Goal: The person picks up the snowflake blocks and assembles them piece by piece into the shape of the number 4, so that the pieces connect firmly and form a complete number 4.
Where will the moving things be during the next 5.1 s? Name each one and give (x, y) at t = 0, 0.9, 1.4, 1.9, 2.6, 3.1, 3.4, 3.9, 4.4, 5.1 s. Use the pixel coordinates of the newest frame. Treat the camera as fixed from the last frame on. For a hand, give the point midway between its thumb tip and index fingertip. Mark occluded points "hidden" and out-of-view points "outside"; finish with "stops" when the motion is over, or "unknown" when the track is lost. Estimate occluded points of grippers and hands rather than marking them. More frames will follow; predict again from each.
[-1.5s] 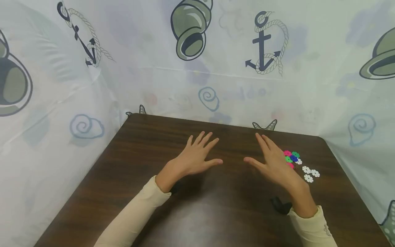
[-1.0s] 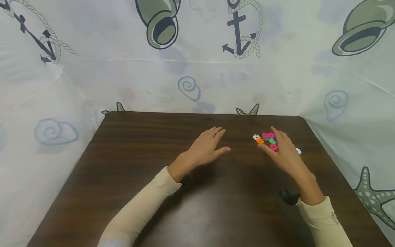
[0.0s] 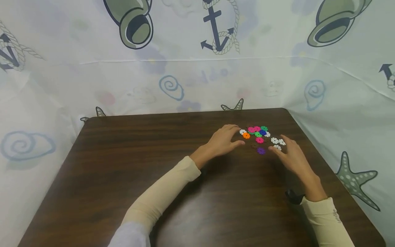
brown snowflake block: hidden hidden hidden hidden hidden hidden hidden (216, 136) (209, 133) (199, 127)
white snowflake block: (278, 148) (278, 148) (277, 147) (276, 149) (271, 153) (260, 147) (249, 141) (235, 135) (224, 132) (212, 125)
left hand: (237, 136) (249, 143) (249, 145) (249, 145) (241, 149) (228, 144) (220, 139) (211, 137) (204, 134) (195, 129)
right hand: (270, 141) (275, 147) (273, 147) (273, 150) (268, 152) (258, 146) (247, 140) (233, 135) (221, 131) (208, 123)

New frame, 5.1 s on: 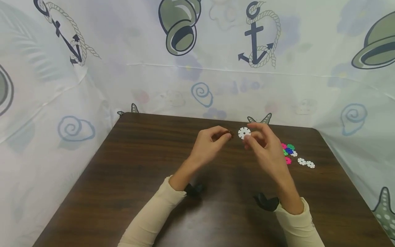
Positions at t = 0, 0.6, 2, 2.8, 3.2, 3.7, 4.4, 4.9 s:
white snowflake block: (244, 133) (241, 131) (237, 132) (236, 129) (236, 129) (239, 131) stops
right hand: (241, 131) (236, 130) (244, 124) (279, 141) (284, 149) (284, 154) stops

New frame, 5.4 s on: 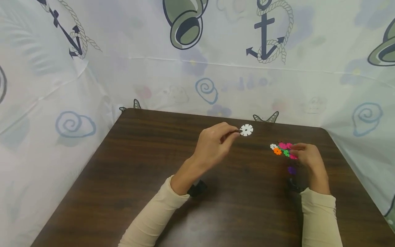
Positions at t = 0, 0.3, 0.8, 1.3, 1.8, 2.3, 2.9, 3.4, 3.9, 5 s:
white snowflake block: (246, 130) (247, 130) (246, 130) (246, 130) (246, 129) (247, 130) (249, 132) (249, 134) (246, 133) (236, 135)
pink snowflake block: (293, 157) (290, 154) (283, 150) (275, 143) (273, 134) (271, 126) (264, 129) (260, 132) (256, 131) (246, 135)
right hand: (286, 149) (281, 147) (273, 143) (267, 137) (266, 129) (266, 123) (258, 126) (253, 130) (249, 130) (266, 125)

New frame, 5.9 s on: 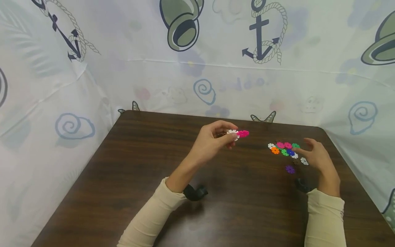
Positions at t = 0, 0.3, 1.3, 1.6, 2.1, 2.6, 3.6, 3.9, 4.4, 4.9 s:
white snowflake block: (295, 156) (295, 156) (293, 154) (290, 151) (282, 136) (275, 127) (268, 126) (260, 127) (250, 131) (249, 131)
right hand: (295, 142) (296, 149) (291, 155) (289, 151) (280, 134) (273, 128) (266, 126) (257, 127) (246, 130) (245, 129)

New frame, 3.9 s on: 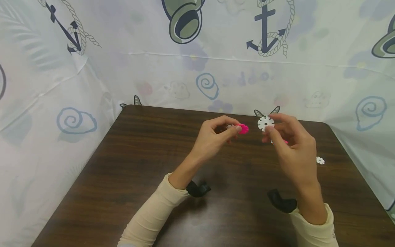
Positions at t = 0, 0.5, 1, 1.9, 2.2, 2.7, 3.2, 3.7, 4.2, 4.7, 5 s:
white snowflake block: (265, 123) (254, 127) (253, 127) (251, 129) (250, 127) stops
right hand: (262, 123) (250, 126) (249, 125) (256, 123) (274, 124) (297, 123) (314, 135) (309, 143) (308, 152) stops

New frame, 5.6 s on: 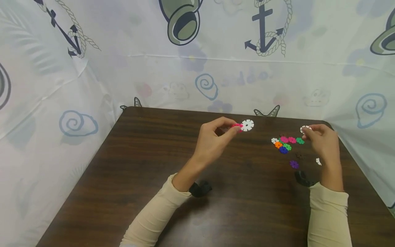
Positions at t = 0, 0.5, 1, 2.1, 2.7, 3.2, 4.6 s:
white snowflake block: (305, 130) (301, 120) (292, 115) (260, 121) (253, 121) (250, 116) (252, 116)
right hand: (299, 128) (295, 118) (287, 113) (257, 120) (250, 121) (265, 111) (279, 142)

